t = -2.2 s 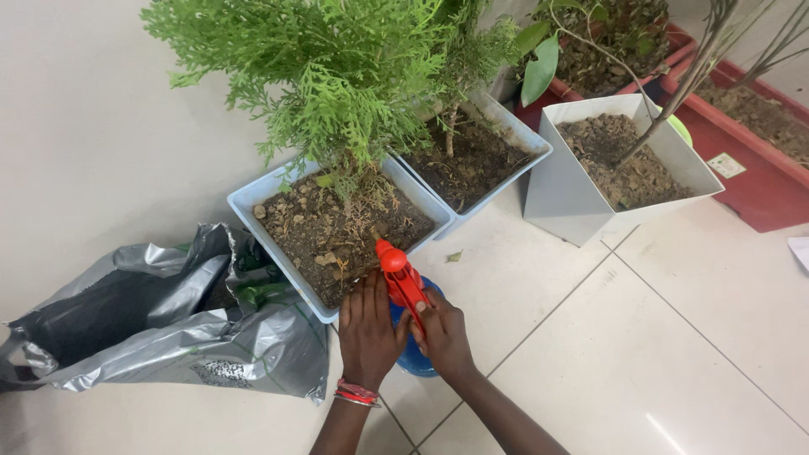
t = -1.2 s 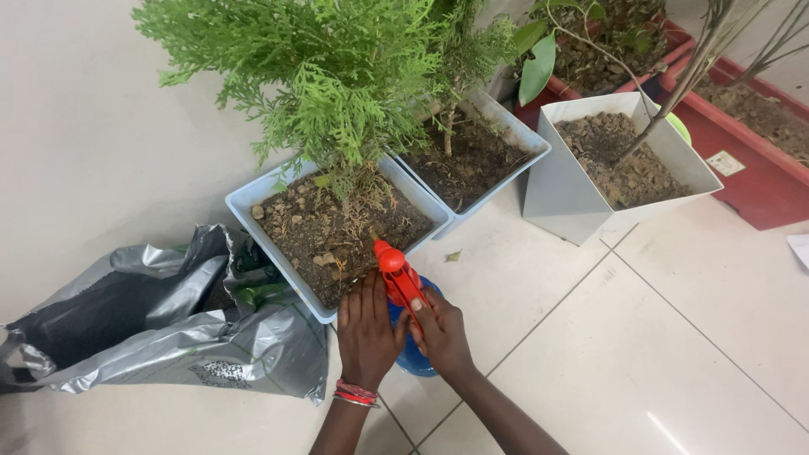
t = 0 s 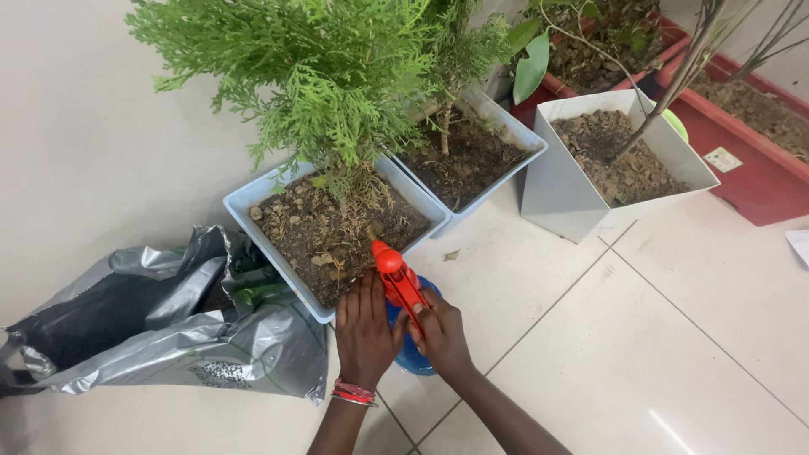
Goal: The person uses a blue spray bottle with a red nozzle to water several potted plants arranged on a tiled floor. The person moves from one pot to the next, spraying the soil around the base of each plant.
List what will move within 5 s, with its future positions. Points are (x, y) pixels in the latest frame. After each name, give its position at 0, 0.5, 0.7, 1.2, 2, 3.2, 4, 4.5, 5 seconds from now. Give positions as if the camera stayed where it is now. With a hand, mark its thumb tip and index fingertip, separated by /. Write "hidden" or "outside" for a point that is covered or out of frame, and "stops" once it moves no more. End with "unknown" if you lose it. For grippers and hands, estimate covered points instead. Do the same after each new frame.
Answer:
blue spray bottle with red nozzle: (408, 310) (409, 309) (409, 309) (407, 309) (406, 309) (408, 309) (451, 285) (511, 221) (511, 227)
left hand: (406, 307)/(374, 271) (408, 306)/(375, 271) (408, 307)/(375, 272) (408, 307)/(373, 272) (406, 306)/(372, 271) (408, 306)/(374, 271) (452, 283)/(423, 245) (498, 216)/(478, 188) (496, 220)/(472, 190)
right hand: (418, 301)/(409, 315) (418, 300)/(409, 315) (415, 300)/(408, 317) (417, 302)/(409, 316) (418, 301)/(407, 315) (416, 297)/(406, 313) (471, 268)/(454, 287) (516, 209)/(504, 214) (511, 212)/(504, 222)

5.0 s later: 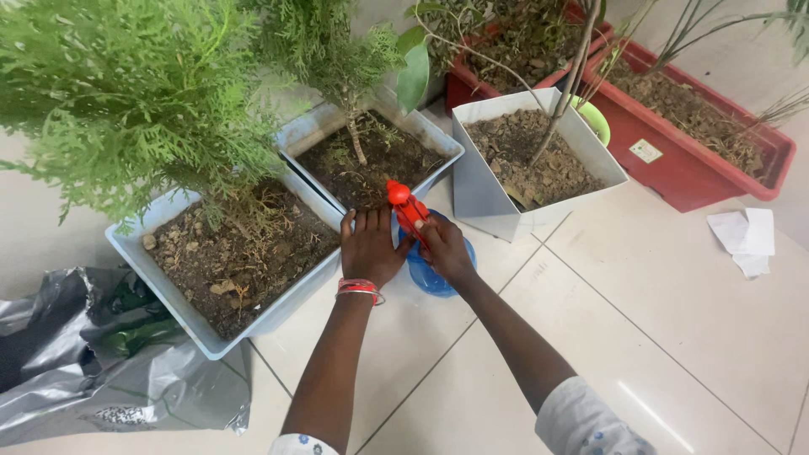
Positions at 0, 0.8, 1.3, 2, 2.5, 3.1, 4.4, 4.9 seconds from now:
blue spray bottle with red nozzle: (423, 240) (418, 235) (425, 232) (421, 233) (409, 244) (410, 242) (404, 240) (403, 244)
left hand: (410, 233)/(384, 201) (419, 243)/(382, 210) (420, 238)/(385, 205) (418, 237)/(384, 206) (396, 220)/(386, 208) (412, 217)/(387, 186) (405, 236)/(377, 204) (405, 234)/(376, 204)
right hand: (423, 225)/(417, 235) (419, 229)/(417, 241) (421, 224)/(417, 234) (417, 231)/(417, 242) (413, 221)/(420, 227) (401, 251)/(416, 193) (394, 234)/(410, 193) (392, 235)/(407, 195)

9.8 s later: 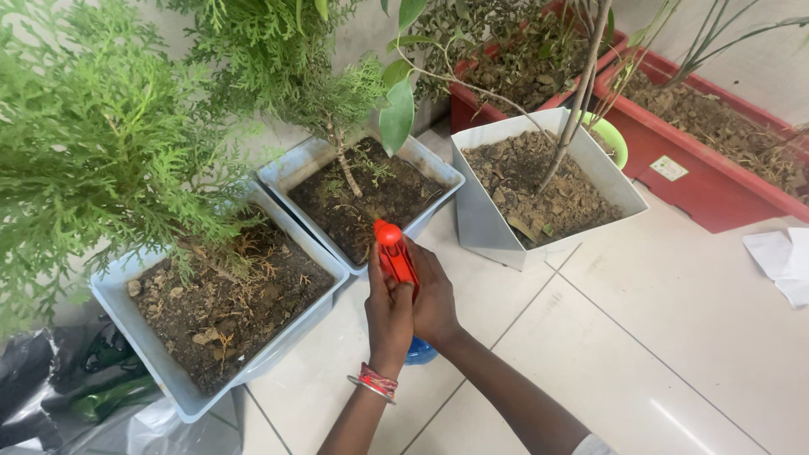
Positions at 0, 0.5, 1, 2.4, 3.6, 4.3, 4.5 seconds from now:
blue spray bottle with red nozzle: (403, 288) (409, 282) (494, 292) (543, 290) (544, 297) stops
left hand: (404, 281)/(371, 242) (409, 278)/(378, 240) (518, 278)/(494, 234) (554, 271)/(535, 233) (548, 259)/(529, 233) (552, 264)/(532, 230) (550, 276)/(530, 238)
right hand: (391, 279)/(407, 235) (394, 275)/(412, 232) (487, 288)/(529, 245) (529, 275)/(568, 232) stops

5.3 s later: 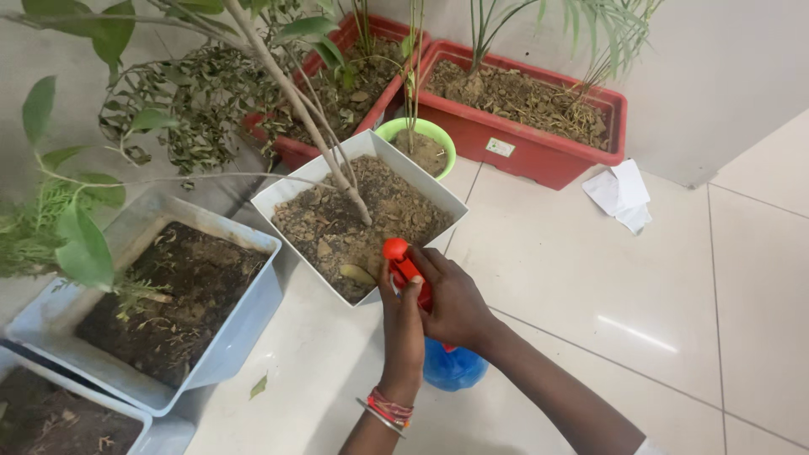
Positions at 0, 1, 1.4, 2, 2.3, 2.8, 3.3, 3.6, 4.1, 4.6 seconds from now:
blue spray bottle with red nozzle: (427, 313) (456, 292) (452, 277) (468, 276) stops
white square pot with slender tree: (358, 221) (404, 203) (391, 198) stops
yellow-green fallen leaf: (358, 274) (358, 274) (358, 274) (358, 274) (358, 274) (393, 247) (399, 243) stops
left hand: (413, 279)/(390, 255) (407, 284)/(383, 275) (405, 268)/(390, 278) (422, 263)/(412, 277) (420, 270)/(415, 275) (417, 265)/(411, 266) (434, 248)/(422, 237) (444, 249)/(415, 237) (443, 256)/(415, 232) (445, 251)/(414, 229)
right hand: (407, 301)/(414, 246) (444, 287)/(437, 234) (456, 278)/(441, 227) (469, 243)/(446, 227) (461, 251)/(439, 229) (463, 249)/(442, 227) (457, 289)/(452, 226) (456, 278)/(454, 223) (448, 268)/(451, 221) (447, 266)/(447, 220)

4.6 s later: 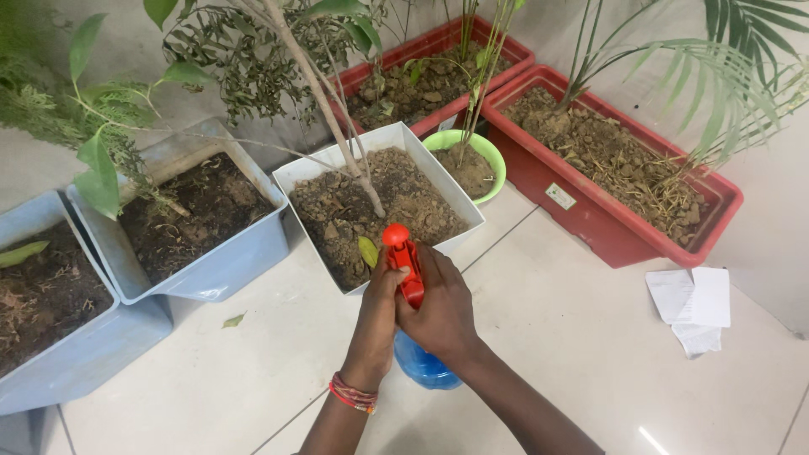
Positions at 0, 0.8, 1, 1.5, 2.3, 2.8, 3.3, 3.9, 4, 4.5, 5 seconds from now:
left hand: (402, 273)/(391, 240) (409, 283)/(396, 247) (407, 276)/(398, 243) (420, 283)/(397, 246) (421, 285)/(392, 244) (408, 285)/(393, 253) (415, 291)/(392, 248) (415, 290)/(392, 247) (411, 287)/(394, 251) stops
right hand: (402, 289)/(419, 243) (404, 295)/(421, 247) (405, 295)/(420, 246) (413, 310)/(413, 242) (415, 314)/(408, 251) (408, 319)/(412, 252) (405, 314)/(412, 251) (406, 316)/(413, 258) stops

